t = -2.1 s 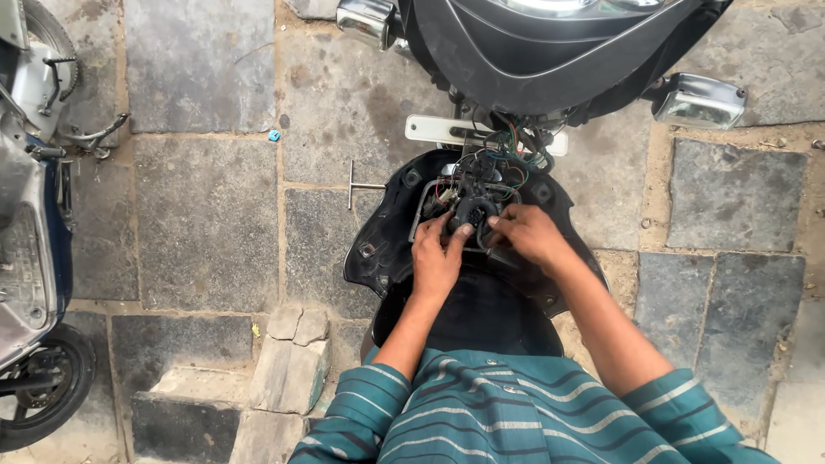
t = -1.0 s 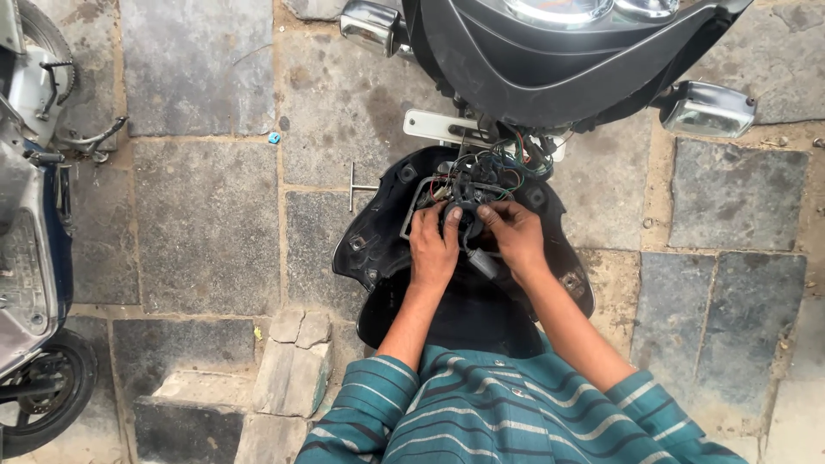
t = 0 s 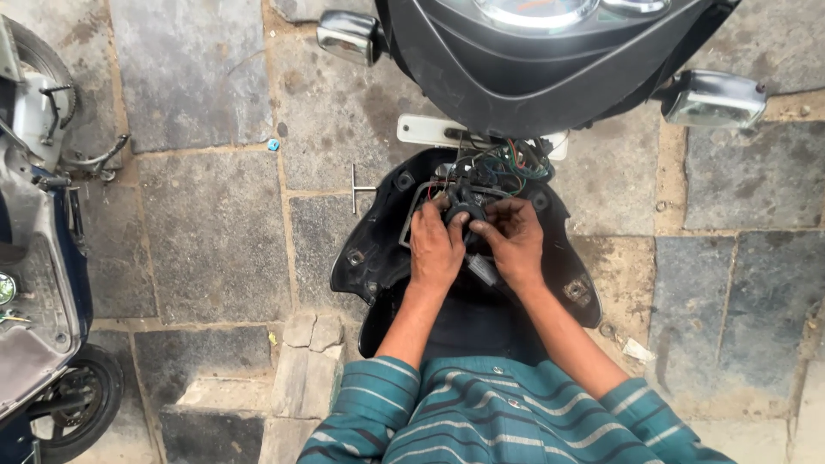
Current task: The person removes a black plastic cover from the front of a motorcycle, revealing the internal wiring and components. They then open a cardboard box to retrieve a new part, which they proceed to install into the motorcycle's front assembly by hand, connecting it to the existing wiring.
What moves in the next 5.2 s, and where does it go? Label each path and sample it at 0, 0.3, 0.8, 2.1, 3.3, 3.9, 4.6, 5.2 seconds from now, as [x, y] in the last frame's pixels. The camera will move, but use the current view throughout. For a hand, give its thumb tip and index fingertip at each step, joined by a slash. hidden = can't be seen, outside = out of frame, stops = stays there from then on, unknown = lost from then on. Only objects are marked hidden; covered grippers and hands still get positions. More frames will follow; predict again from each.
left hand: [463, 218]/[446, 202] [462, 218]/[441, 199] [467, 222]/[443, 194] [435, 203]/[443, 192] [461, 209]/[444, 175] [464, 206]/[444, 162] [463, 217]/[447, 163] [451, 216]/[418, 177]
right hand: [476, 226]/[496, 205] [476, 227]/[492, 206] [496, 212]/[495, 212] [480, 224]/[485, 217] [472, 218]/[491, 201] [475, 214]/[494, 198] [476, 222]/[486, 206] [464, 225]/[476, 213]

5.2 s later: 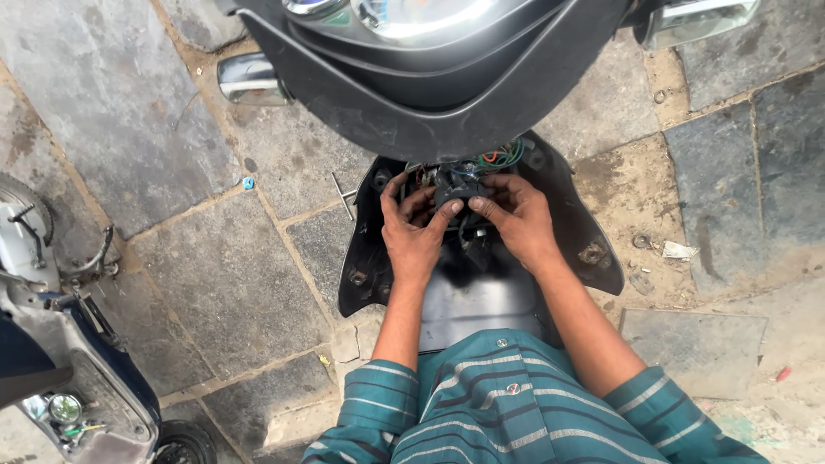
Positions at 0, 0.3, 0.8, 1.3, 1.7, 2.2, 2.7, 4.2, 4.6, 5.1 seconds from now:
left hand: [457, 205]/[407, 175] [464, 196]/[420, 167] [453, 198]/[420, 187] [455, 224]/[440, 209] [441, 215]/[438, 206] [430, 212]/[431, 209] [434, 210]/[430, 199] [450, 197]/[436, 175] [460, 184]/[435, 170] [463, 191]/[443, 174]
right hand: [474, 207]/[482, 187] [479, 196]/[484, 177] [477, 190]/[481, 187] [484, 187]/[487, 192] [485, 189]/[487, 192] [478, 198]/[483, 197] [475, 211]/[484, 189] [469, 202]/[476, 175] stops

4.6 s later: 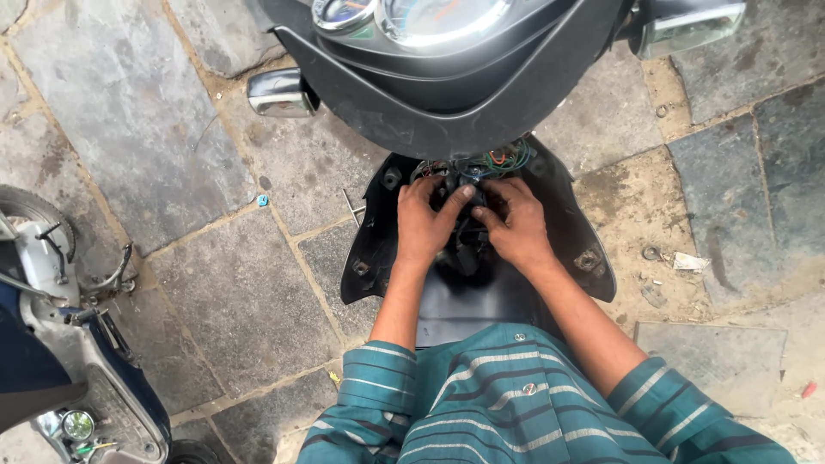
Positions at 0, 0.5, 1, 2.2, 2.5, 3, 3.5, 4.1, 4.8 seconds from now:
left hand: [468, 192]/[444, 179] [471, 198]/[451, 183] [463, 202]/[455, 182] [471, 205]/[460, 183] [471, 203]/[457, 177] [470, 205]/[449, 176] [467, 206]/[450, 175] [471, 206]/[457, 174] [468, 209]/[462, 179]
right hand: [477, 211]/[483, 184] [476, 211]/[485, 181] [473, 215]/[487, 181] [476, 216]/[496, 197] [477, 216]/[497, 200] [478, 213]/[500, 199] [480, 210]/[502, 200] [480, 208]/[504, 200] [479, 212]/[496, 189]

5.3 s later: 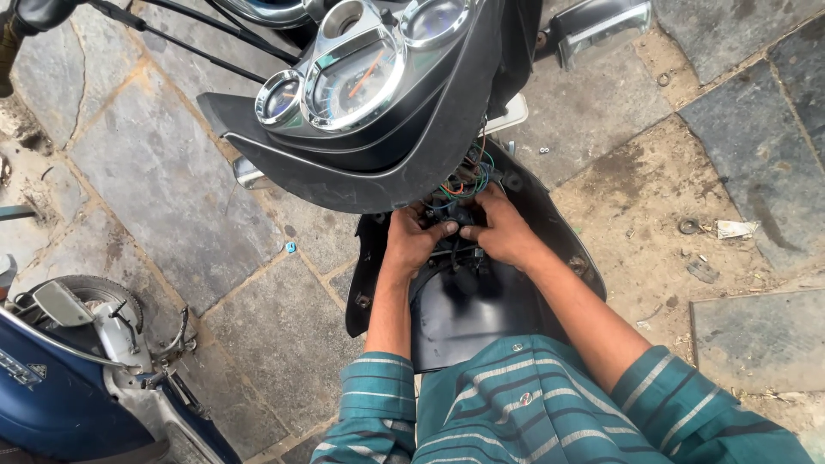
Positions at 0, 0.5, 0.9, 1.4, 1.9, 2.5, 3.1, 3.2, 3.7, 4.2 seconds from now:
left hand: [456, 228]/[447, 202] [453, 226]/[436, 201] [448, 232]/[426, 220] [448, 221]/[428, 209] [451, 226]/[424, 198] [449, 219]/[423, 195] [444, 211]/[418, 201] [443, 211]/[416, 204] [449, 223]/[438, 210] [447, 233]/[429, 214]
right hand: [464, 232]/[460, 196] [462, 230]/[462, 190] [465, 227]/[472, 200] [468, 212]/[474, 192] [467, 220]/[469, 205] [470, 222]/[467, 204] [474, 219]/[480, 204] [473, 218]/[479, 203] [475, 219]/[476, 197] [471, 222]/[470, 200]

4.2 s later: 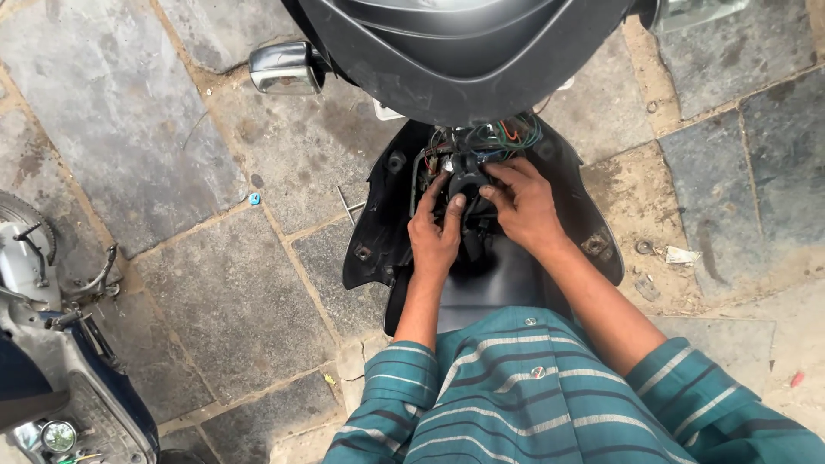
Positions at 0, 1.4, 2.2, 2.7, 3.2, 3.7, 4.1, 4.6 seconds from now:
round black headlight bulb unit with cable: [469, 189] [457, 167] [463, 165] [470, 171] [469, 167] [472, 170] [472, 174] [476, 190]
left hand: [460, 197]/[442, 174] [454, 177]/[429, 156] [459, 169]/[441, 140] [456, 165]/[450, 146] [452, 157]/[441, 155] [453, 160]/[442, 160] [455, 162]/[441, 165] [456, 166]/[442, 171]
right hand: [485, 191]/[488, 167] [475, 172]/[480, 152] [479, 177]/[484, 153] [481, 180]/[489, 161] [481, 180]/[480, 159] [482, 182]/[484, 163] [481, 184]/[474, 154] [490, 171]/[480, 162]

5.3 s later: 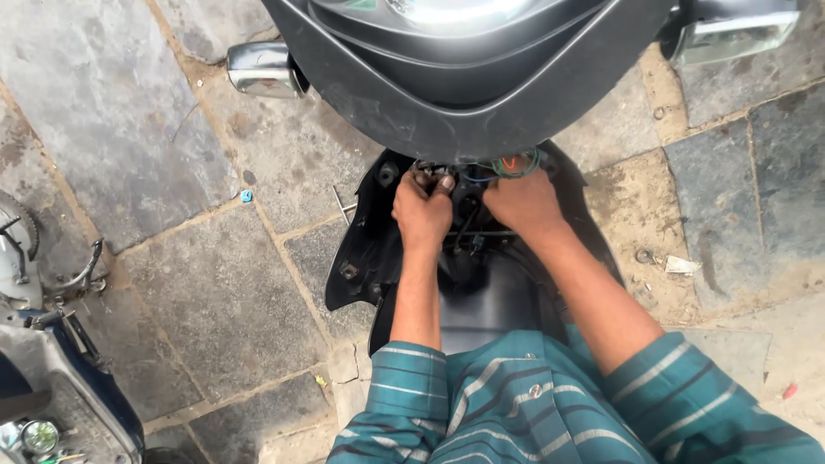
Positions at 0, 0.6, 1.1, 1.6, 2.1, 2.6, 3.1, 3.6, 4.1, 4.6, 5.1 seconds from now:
left hand: [449, 183]/[429, 184] [445, 188]/[435, 175] [453, 160]/[442, 154] [432, 162]/[429, 152] [469, 192]/[445, 174] [446, 217]/[444, 216] [451, 215]/[441, 203] [440, 201]/[433, 205] [437, 198]/[429, 205] stops
right hand: [499, 184]/[499, 170] [493, 181]/[495, 168] [481, 174]/[492, 168] [473, 179]/[491, 173] [476, 179]/[492, 177] [482, 190]/[493, 187] [482, 191]/[493, 187] [481, 193]/[491, 188] [472, 197]/[485, 191] [485, 201]/[491, 178] [487, 206]/[492, 185]

